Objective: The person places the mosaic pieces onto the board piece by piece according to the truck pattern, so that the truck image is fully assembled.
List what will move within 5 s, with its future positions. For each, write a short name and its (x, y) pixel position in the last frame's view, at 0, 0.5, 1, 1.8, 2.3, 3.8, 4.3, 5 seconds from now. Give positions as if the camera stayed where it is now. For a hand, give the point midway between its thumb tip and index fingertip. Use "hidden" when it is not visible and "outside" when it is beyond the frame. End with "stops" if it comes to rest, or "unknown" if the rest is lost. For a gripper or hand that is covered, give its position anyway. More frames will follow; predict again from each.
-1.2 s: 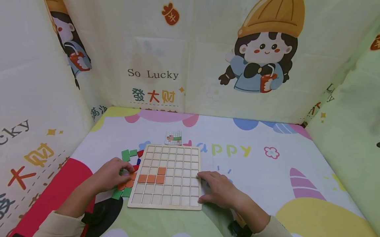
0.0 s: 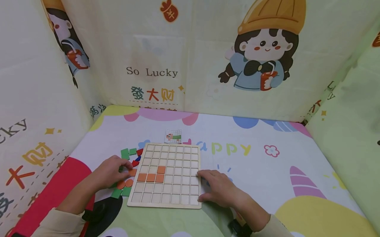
orange square tile: (133, 172) (134, 169) (142, 166) (155, 164) (160, 162) stops
left hand: (130, 177) (131, 174) (140, 170) (154, 165) (157, 164) (162, 163) (161, 164) (157, 161)

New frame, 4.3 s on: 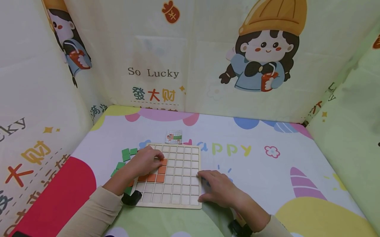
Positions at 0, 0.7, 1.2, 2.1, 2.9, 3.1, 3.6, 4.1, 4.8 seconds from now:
left hand: (161, 164) (157, 161) (144, 159) (134, 166) (134, 167) (134, 167) (134, 167) (134, 167) (129, 167)

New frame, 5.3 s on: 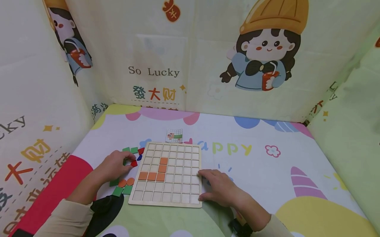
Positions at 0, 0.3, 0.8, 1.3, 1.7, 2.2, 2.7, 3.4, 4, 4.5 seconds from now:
red quarter-circle tile: (134, 163) (135, 163) (135, 163) (134, 162) (142, 161) (151, 160) (155, 160) stops
left hand: (132, 168) (134, 168) (134, 168) (133, 168) (142, 165) (151, 162) (155, 162) (157, 162) (147, 153) (140, 151)

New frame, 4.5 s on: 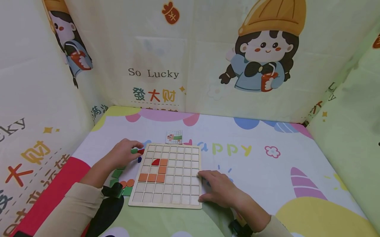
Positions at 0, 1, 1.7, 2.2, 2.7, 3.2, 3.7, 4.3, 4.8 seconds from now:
red quarter-circle tile: (141, 151) (141, 152) (140, 157) stops
left hand: (140, 153) (140, 154) (140, 159) (138, 160) (135, 163) (135, 164) (136, 165) (136, 164) (139, 164)

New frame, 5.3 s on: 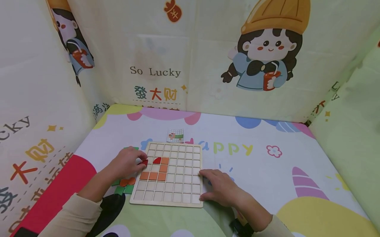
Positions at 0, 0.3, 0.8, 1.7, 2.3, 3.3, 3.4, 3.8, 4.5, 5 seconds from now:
left hand: (144, 166) (147, 167) (147, 169) (148, 171) (148, 171) (138, 166) (137, 167) stops

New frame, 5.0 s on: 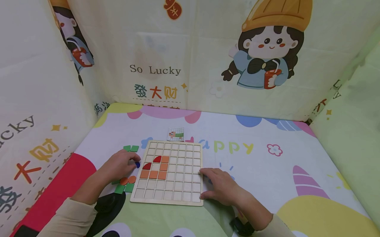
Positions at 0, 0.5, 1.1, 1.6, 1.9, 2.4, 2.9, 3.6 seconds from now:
small blue tile: (138, 165) (137, 164) (138, 165) (138, 164) (139, 162) (148, 163) (154, 165) (156, 166)
left hand: (136, 168) (137, 169) (136, 170) (136, 169) (138, 166) (147, 167) (153, 166) (154, 169)

